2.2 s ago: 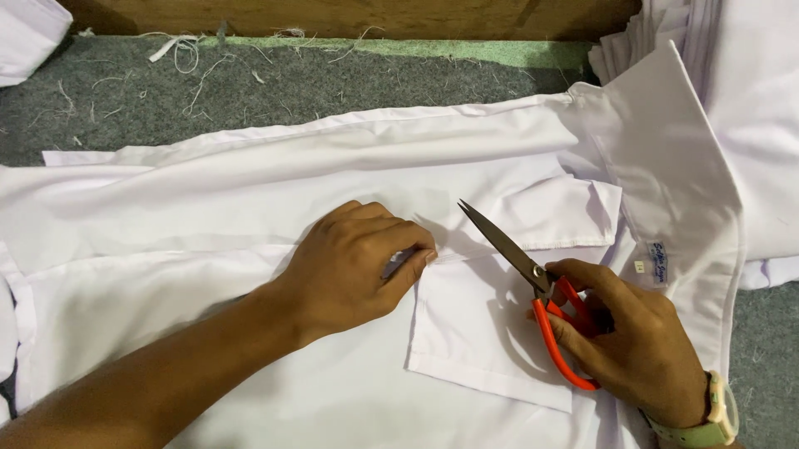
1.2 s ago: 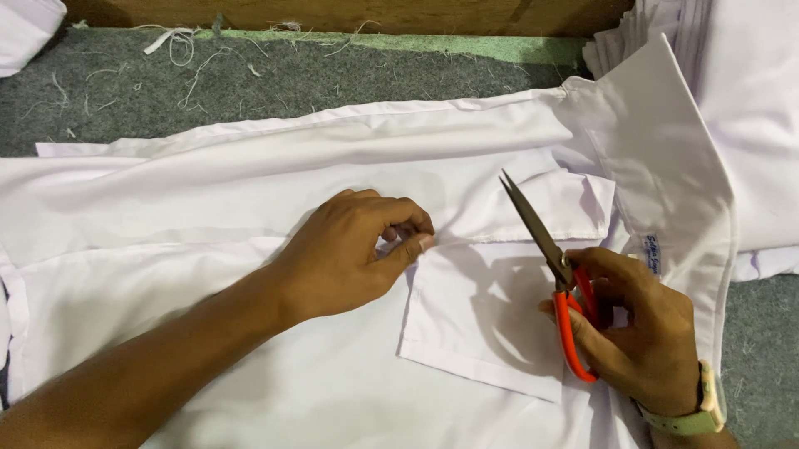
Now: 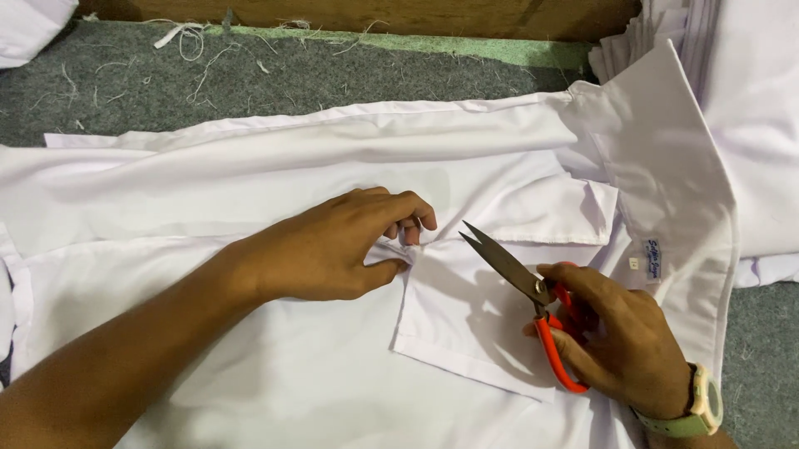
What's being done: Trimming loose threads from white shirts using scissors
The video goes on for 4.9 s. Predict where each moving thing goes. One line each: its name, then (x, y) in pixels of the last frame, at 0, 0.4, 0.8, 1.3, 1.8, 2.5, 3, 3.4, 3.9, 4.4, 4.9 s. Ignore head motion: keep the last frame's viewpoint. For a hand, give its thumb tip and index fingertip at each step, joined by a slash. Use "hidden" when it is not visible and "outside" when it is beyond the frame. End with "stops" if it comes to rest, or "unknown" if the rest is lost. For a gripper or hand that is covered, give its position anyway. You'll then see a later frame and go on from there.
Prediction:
red-handled scissors: (539, 291) (541, 290) (499, 331) (627, 211) (521, 24) outside outside (553, 33) (565, 6) (556, 13) (549, 17)
white collared shirt: (375, 284) (373, 287) (361, 297) (347, 317) (342, 321) (337, 319) (339, 316) (336, 308) stops
left hand: (391, 266)/(426, 235) (418, 233)/(420, 225) (422, 226)/(409, 235) (408, 251)/(415, 241) (403, 234)/(407, 217) (399, 217)/(436, 175) (406, 214)/(405, 179) (402, 206)/(409, 130) (400, 215)/(404, 110) (406, 211)/(401, 202) (407, 213)/(397, 206)
right hand: (544, 327)/(549, 274) (531, 329)/(541, 266) (462, 375)/(494, 306) (582, 237)/(624, 189) (530, 58)/(551, 34) (579, 9)/outside (565, 48)/(604, 0) (514, 93)/(544, 32) (566, 47)/outside (553, 62)/(560, 0) (547, 59)/(555, 12)

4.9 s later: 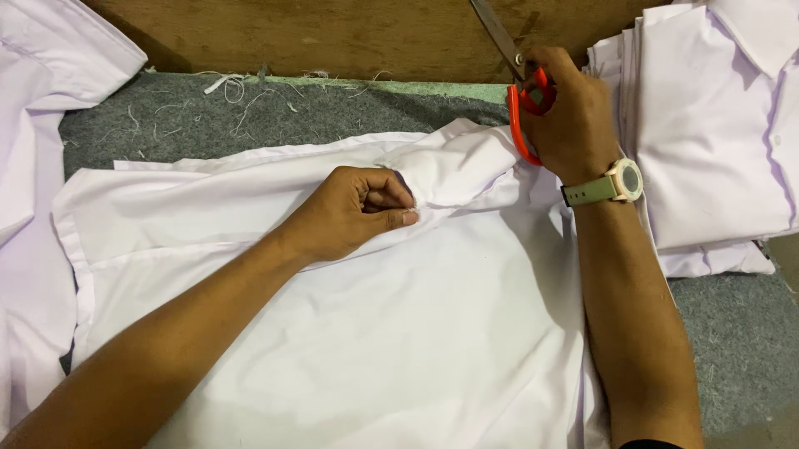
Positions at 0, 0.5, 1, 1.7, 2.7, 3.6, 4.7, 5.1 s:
red-handled scissors: (519, 69) (513, 74) (506, 199) (509, 263) (503, 266) stops
white collared shirt: (362, 299) (363, 300) (359, 294) (354, 282) stops
left hand: (417, 218)/(409, 213) (415, 228)/(419, 215) (418, 231)/(420, 207) (413, 238)/(431, 229) (415, 245)/(426, 236) (419, 246)/(426, 241) stops
right hand: (520, 99)/(523, 65) (517, 104)/(518, 71) (502, 237)/(506, 187) (532, 282)/(518, 243) (518, 288)/(510, 246) (526, 291)/(509, 244) (524, 290)/(504, 245) (523, 296)/(502, 246)

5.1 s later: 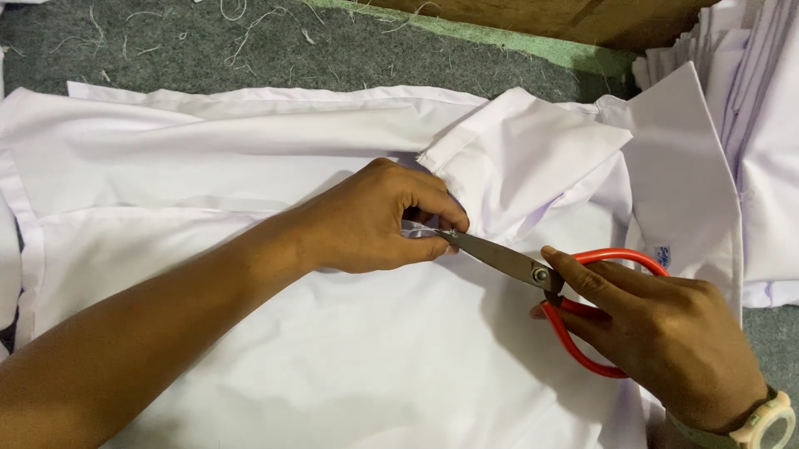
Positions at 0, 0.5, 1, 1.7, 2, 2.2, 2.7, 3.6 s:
red-handled scissors: (541, 274) (535, 274) (542, 271) (588, 126) (569, 82) (576, 70) (735, 87) outside
white collared shirt: (367, 284) (367, 283) (368, 283) (358, 294) (352, 302) (359, 312) (358, 319) (395, 320)
left hand: (447, 247)/(463, 243) (440, 246)/(463, 241) (442, 246)/(468, 237) (456, 251)/(473, 218) (443, 252)/(489, 198) (443, 263)/(494, 255) (452, 240)/(489, 133) (433, 169)/(483, 128)
right hand: (560, 313)/(547, 254) (558, 306)/(543, 251) (570, 307)/(553, 249) (594, 153)/(598, 109) (574, 111)/(594, 103) (559, 107)/(603, 100) (667, 140)/(727, 86) outside

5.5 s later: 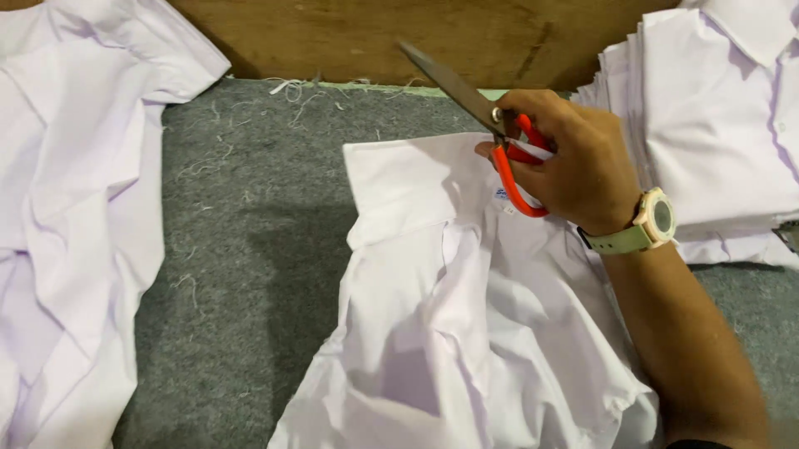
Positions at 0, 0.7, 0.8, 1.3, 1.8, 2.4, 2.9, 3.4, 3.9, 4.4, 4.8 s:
red-handled scissors: (497, 121) (441, 68) (484, 75) (532, 177) (558, 187) (666, 413) (568, 139) (467, 118) (367, 207) (382, 209) (372, 223)
white collared shirt: (474, 349) (384, 356) (381, 355) (383, 349) (377, 360) (383, 364) (387, 367) (380, 337) (355, 318) (335, 319) (328, 308)
left hand: (95, 436)/(123, 370) (256, 203)/(265, 200) (251, 204)/(261, 206) (234, 192)/(245, 173) (178, 205)/(185, 204) (128, 358)/(146, 365) (241, 204)/(217, 228) (339, 270)/(323, 217) (352, 333)/(339, 277) (237, 246)/(234, 211) (231, 205)/(219, 181)
right hand: (482, 148)/(504, 111) (439, 109)/(441, 57) (467, 116)/(493, 77) (479, 232)/(517, 188) (495, 241)/(533, 200) (726, 393)/(647, 398) (536, 198)/(553, 146) (450, 163)/(467, 120) (380, 237)/(373, 196) (394, 241)/(389, 193) (394, 248)/(386, 210)

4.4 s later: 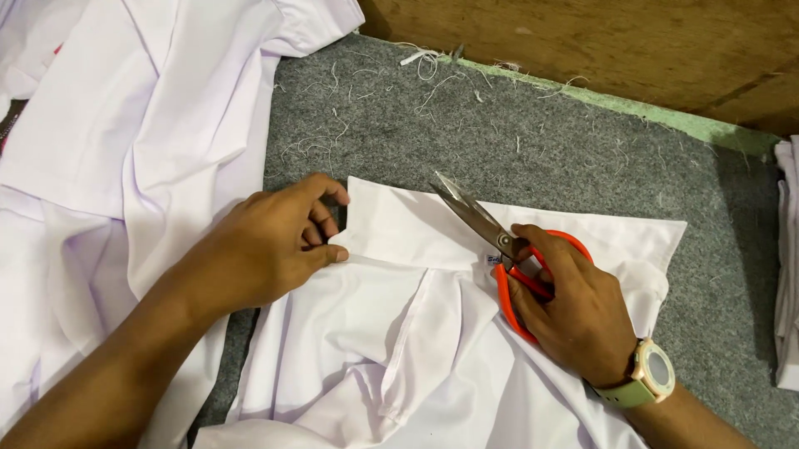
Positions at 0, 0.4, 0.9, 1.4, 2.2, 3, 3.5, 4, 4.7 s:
red-handled scissors: (506, 243) (491, 258) (494, 273) (491, 317) (497, 322) stops
white collared shirt: (437, 374) (435, 364) (436, 367) (436, 367) (434, 364) stops
left hand: (341, 257)/(342, 212) (344, 209)/(336, 177) (361, 250)/(351, 183) (380, 270)/(369, 213) (383, 257)/(383, 240) (392, 269)/(402, 246) (396, 274)/(408, 248) (396, 275)/(409, 248) (394, 294)/(410, 246)
right hand: (511, 284)/(521, 227) (510, 294)/(515, 249) (503, 298)/(516, 264) (506, 350)/(508, 298) (523, 355)/(515, 336) (521, 353)/(512, 333) (513, 355)/(511, 335) (514, 352)/(506, 339) (520, 351)/(513, 348)

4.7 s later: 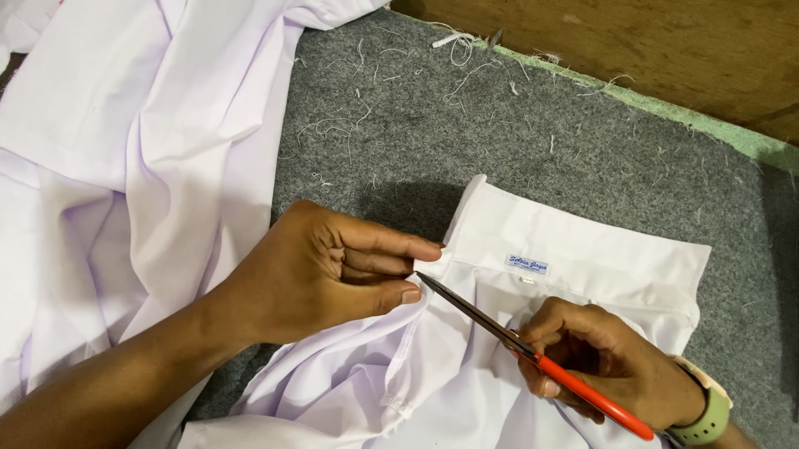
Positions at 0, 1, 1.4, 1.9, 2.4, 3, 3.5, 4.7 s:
red-handled scissors: (517, 343) (536, 328) (525, 320) (527, 316) (526, 321) (545, 304) (653, 216) (643, 222)
white collared shirt: (456, 380) (454, 387) (457, 384) (456, 384) (455, 384) (455, 388) (461, 386) (465, 398)
left hand: (418, 303)/(438, 253) (424, 290)/(430, 263) (426, 286)/(430, 256) (424, 293)/(429, 263) (425, 298)/(434, 272) (421, 295)/(431, 262) (369, 300)/(445, 264) (373, 382)/(468, 249)
right hand: (545, 374)/(536, 368) (547, 377)/(552, 315) (532, 359)/(542, 304) (537, 340)/(546, 300) (533, 341)/(545, 302) (554, 342)/(573, 304) (666, 241)/(659, 237) (652, 249)/(646, 234)

